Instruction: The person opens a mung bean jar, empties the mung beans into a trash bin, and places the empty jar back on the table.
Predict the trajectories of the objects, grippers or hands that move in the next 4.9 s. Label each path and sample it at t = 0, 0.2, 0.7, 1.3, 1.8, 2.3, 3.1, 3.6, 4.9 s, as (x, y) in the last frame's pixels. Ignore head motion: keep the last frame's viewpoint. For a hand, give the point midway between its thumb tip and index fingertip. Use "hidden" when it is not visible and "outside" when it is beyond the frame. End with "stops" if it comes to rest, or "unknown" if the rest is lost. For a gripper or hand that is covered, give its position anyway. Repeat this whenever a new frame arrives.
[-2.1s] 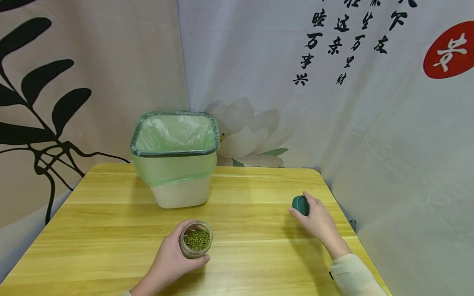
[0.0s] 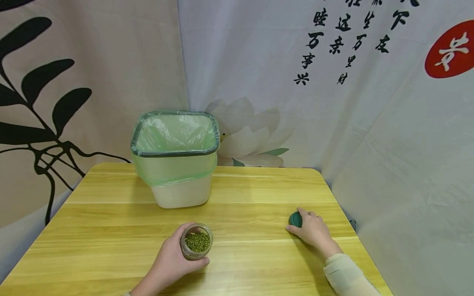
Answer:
clear mung bean jar: (196, 243) (196, 242) (196, 243) (197, 242) (196, 242) (195, 242) (194, 242) (193, 241) (171, 236)
left hand: (201, 241) (200, 241) (201, 241) (201, 241) (200, 240) (200, 241) (198, 239) (197, 239) (177, 232)
right hand: (288, 217) (288, 217) (287, 218) (287, 217) (289, 217) (289, 217) (291, 214) (286, 210) (251, 207)

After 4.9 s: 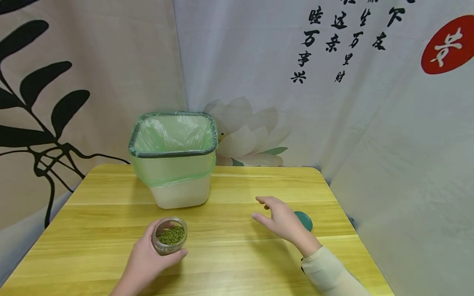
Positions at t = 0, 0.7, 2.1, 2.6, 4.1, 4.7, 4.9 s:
clear mung bean jar: (170, 236) (156, 227) (137, 186) (133, 143) (154, 123) (156, 125) (156, 126)
left hand: (175, 232) (161, 222) (144, 184) (141, 145) (155, 124) (156, 128) (156, 128)
right hand: (250, 206) (223, 172) (198, 158) stops

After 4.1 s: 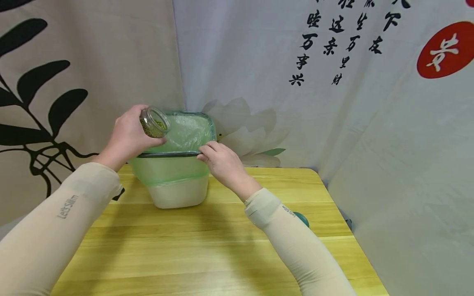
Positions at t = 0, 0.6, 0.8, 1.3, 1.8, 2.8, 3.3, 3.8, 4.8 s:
clear mung bean jar: (152, 123) (153, 125) (154, 126) (156, 126) (158, 125) (161, 126) stops

